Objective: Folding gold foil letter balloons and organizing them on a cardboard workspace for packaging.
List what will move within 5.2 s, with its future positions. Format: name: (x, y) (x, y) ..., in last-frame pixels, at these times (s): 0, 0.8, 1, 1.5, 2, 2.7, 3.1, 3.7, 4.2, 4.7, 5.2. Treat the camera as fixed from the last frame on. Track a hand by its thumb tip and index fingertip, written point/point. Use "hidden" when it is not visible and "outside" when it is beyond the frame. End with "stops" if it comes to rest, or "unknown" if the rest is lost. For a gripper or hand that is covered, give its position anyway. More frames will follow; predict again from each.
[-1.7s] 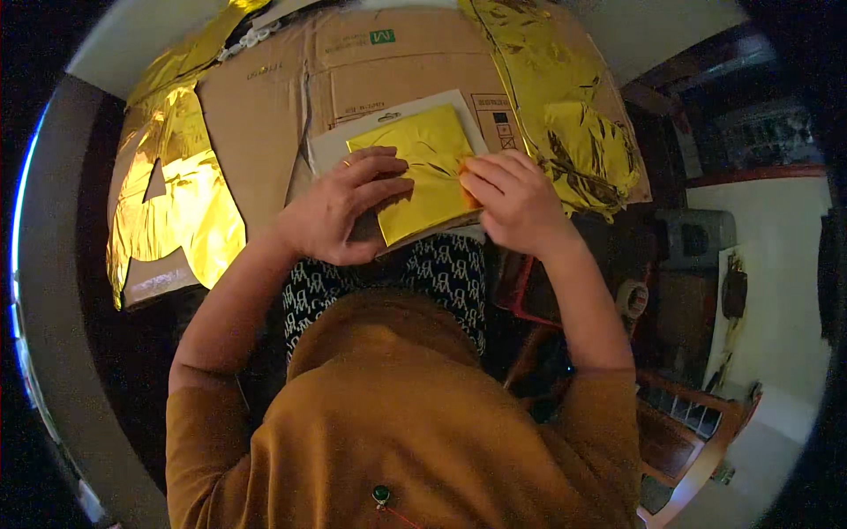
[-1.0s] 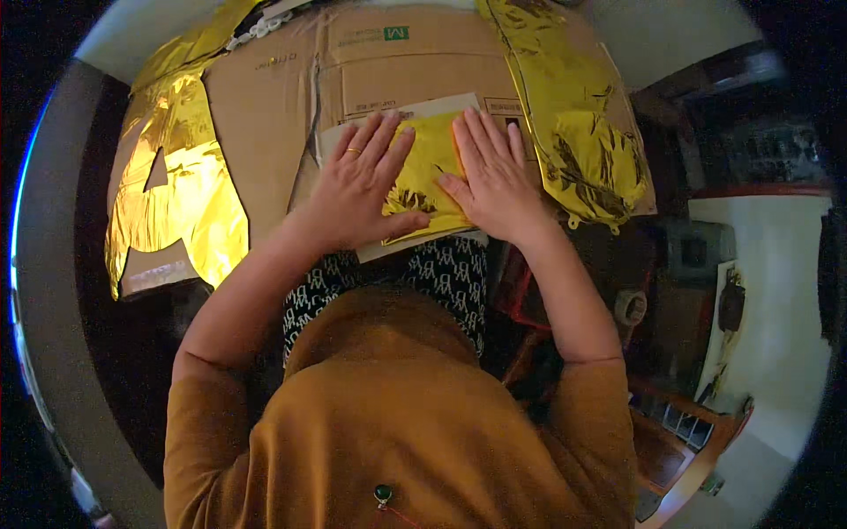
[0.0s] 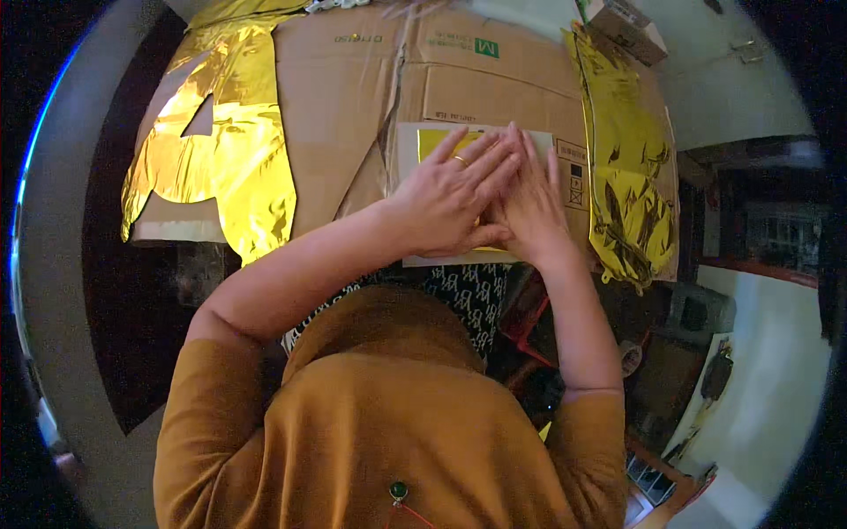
small white ribbon coil: hidden hidden hidden hidden hidden hidden hidden hidden (371, 8) (512, 186) (506, 183)
left hand: (500, 230)/(511, 154) (493, 239)/(505, 149) (473, 242)/(485, 145) (419, 241)/(417, 126) (491, 217)/(472, 139) (470, 235)/(455, 144) (462, 229)/(456, 137) (472, 237)/(471, 146) (480, 237)/(478, 146) (474, 231)/(469, 141) (425, 241)/(460, 213)

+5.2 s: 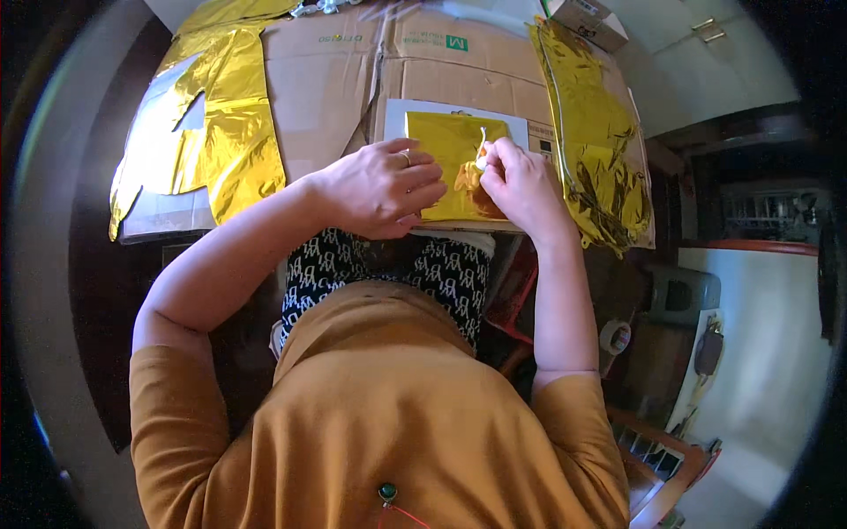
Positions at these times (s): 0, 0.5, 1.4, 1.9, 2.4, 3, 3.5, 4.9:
folded gold foil balloon: (454, 168) (455, 162) (472, 123) (470, 137) (468, 140) (461, 158) (464, 165) (448, 162)
left hand: (409, 216)/(440, 186) (411, 214)/(441, 186) (428, 102)/(415, 101) (422, 129)/(435, 118) (417, 139)/(433, 125) (411, 175)/(432, 143) (466, 187)/(463, 114) (444, 188)/(429, 100)
right hand: (489, 164)/(497, 159) (486, 160)/(495, 157) (499, 180)/(499, 168) (521, 194)/(541, 186) (514, 154)/(517, 141) (539, 157)/(529, 130) (479, 154)/(502, 113) (459, 156)/(486, 110)

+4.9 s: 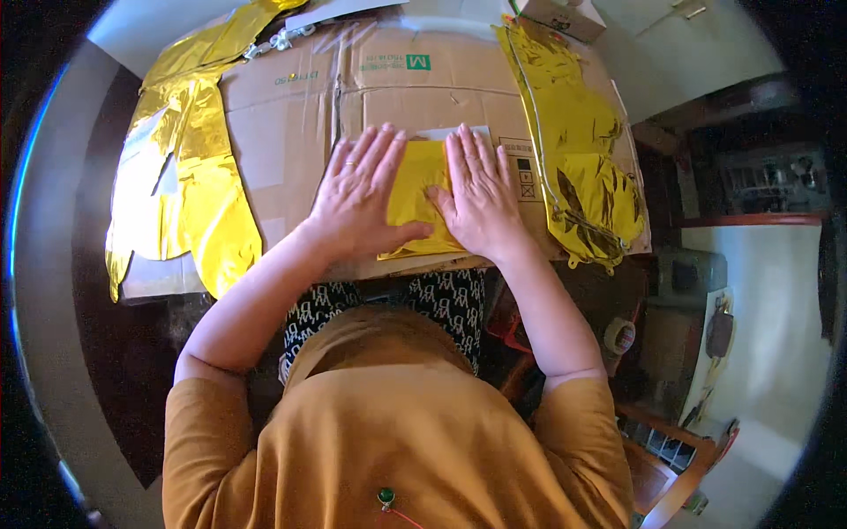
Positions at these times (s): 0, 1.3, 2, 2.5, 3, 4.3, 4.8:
folded gold foil balloon: (421, 197) hidden (425, 204) (425, 204) (414, 210) (436, 256) (452, 241)
white backing card: (418, 198) (418, 198) (418, 198) (418, 198) (419, 208) (439, 254) (458, 238)
clear plastic bag with warning text: hidden (453, 15) (372, 72) (380, 171) (350, 184) (361, 191) (345, 170)
right hand: (434, 186)/(457, 133) (451, 17)/(477, 16) (409, 74)/(421, 75) (406, 127)/(423, 130) (442, 202)/(466, 160) (491, 276)/(479, 264) (481, 280)/(479, 260)

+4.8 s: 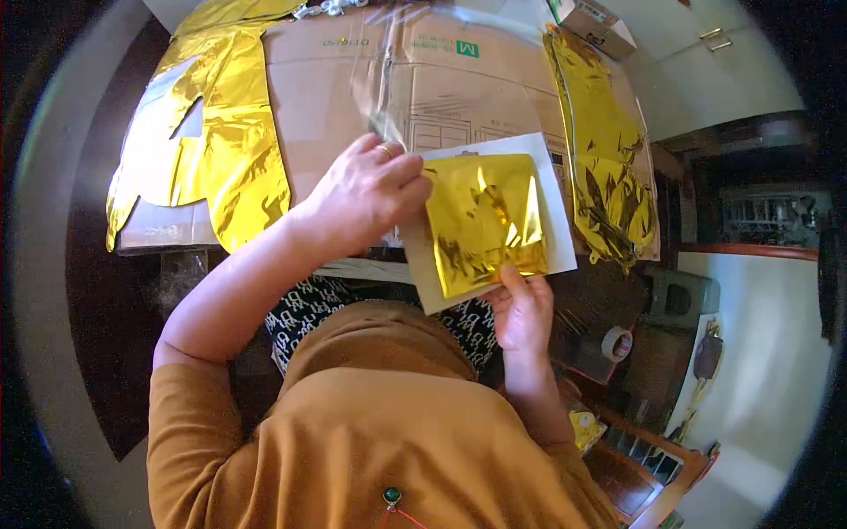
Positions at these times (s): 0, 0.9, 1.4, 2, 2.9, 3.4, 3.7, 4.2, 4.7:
folded gold foil balloon: (486, 221) (405, 318) (402, 291) (420, 228) (435, 226) (435, 224) (434, 212) (441, 196) (444, 193)
white backing card: (486, 222) (409, 312) (407, 289) (422, 222) (436, 220) (435, 217) (434, 203) (437, 195) (440, 194)
clear plastic bag with warning text: (394, 132) (418, 226) (406, 275) (421, 222) (436, 220) (435, 218) (435, 207) (437, 199) (440, 197)
left hand: (404, 205)/(417, 185) (364, 277)/(374, 264) (318, 344)/(324, 279) (366, 296)/(342, 232) (373, 290)/(354, 223) (374, 287)/(358, 223) (372, 276)/(357, 215) (371, 267)/(358, 207) (372, 269)/(368, 221)
right hand: (508, 264)/(505, 245) (535, 273)/(507, 249) (493, 305)/(480, 298) (471, 297)/(470, 268) (466, 292)/(512, 237) (467, 295)/(519, 235) (466, 292)/(490, 251) (473, 277)/(475, 258) (486, 272)/(522, 232)

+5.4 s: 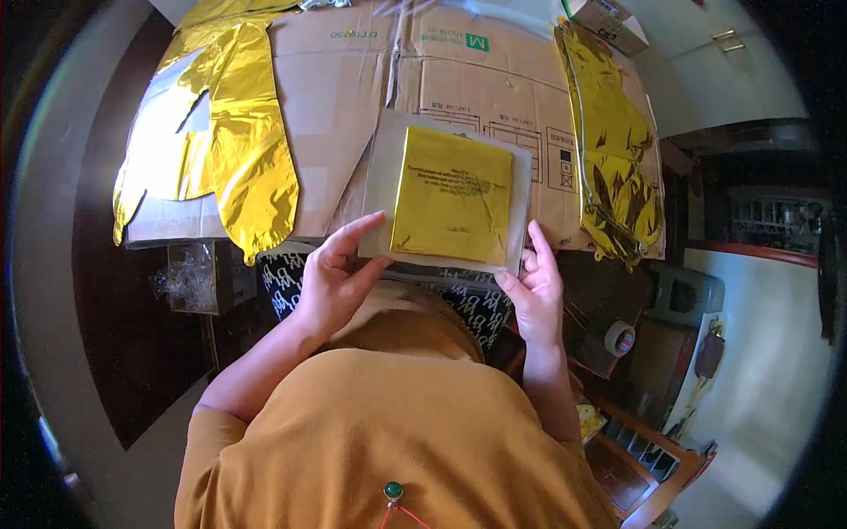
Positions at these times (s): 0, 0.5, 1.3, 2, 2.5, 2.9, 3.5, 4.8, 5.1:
folded gold foil balloon: (453, 194) (453, 183) (452, 166) (450, 166) (454, 167) (451, 165) stops
white backing card: (447, 192) (447, 182) (446, 166) (445, 165) (449, 168) (446, 166) (444, 164) stops
clear plastic bag with warning text: (447, 196) (447, 187) (444, 172) (443, 170) (449, 176) (445, 173) stops
thin clear straw: hidden hidden hidden (457, 43) (475, 244) (510, 213) (508, 185) stops
left hand: (384, 265)/(378, 215) (381, 262)/(370, 212) (451, 241)/(477, 201) (439, 233)/(448, 203) (439, 223)/(435, 210) (438, 222)/(436, 211) (422, 275)/(423, 264) (461, 222)/(460, 199) (465, 224)/(471, 199)
right hand: (500, 270)/(530, 224) (504, 256)/(530, 218) (539, 202)/(541, 192) (483, 67)/(483, 58) (494, 261)/(500, 255) (504, 246)/(511, 210) (511, 260)/(519, 265) (534, 259)/(544, 234) (515, 253)/(522, 220)

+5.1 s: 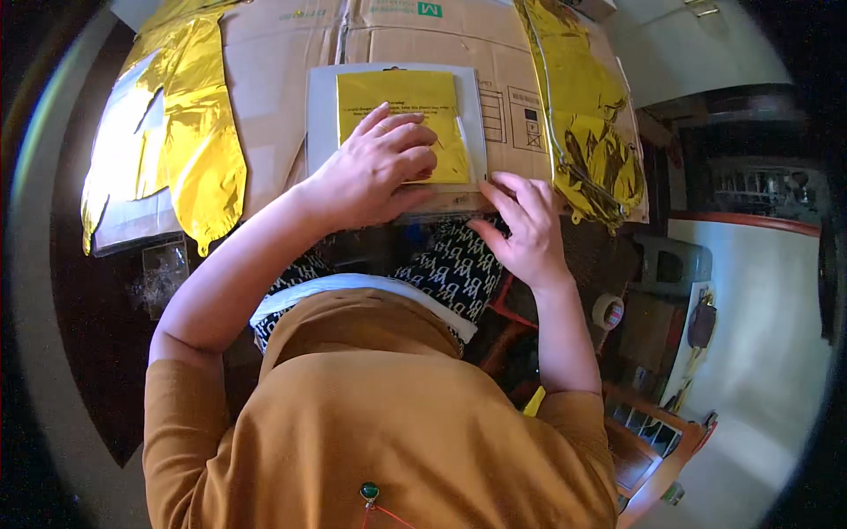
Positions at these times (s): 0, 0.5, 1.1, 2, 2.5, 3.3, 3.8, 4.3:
clear adhesive liner strip: hidden (455, 205) (461, 200) (448, 179) (173, 296) hidden hidden hidden
left hand: (425, 192)/(429, 164) (445, 196)/(468, 182) (442, 189)/(466, 182) (420, 207)/(415, 197) (206, 309)/(194, 310) (324, 215)/(325, 203) (308, 193)/(304, 153) (393, 208)/(423, 158)
right hand: (485, 221)/(489, 183) (489, 212)/(497, 205) (496, 210)/(501, 201) (482, 169)/(485, 168) (474, 203)/(483, 191) (473, 205)/(478, 193) (469, 176)/(495, 171) (469, 179)/(493, 171)

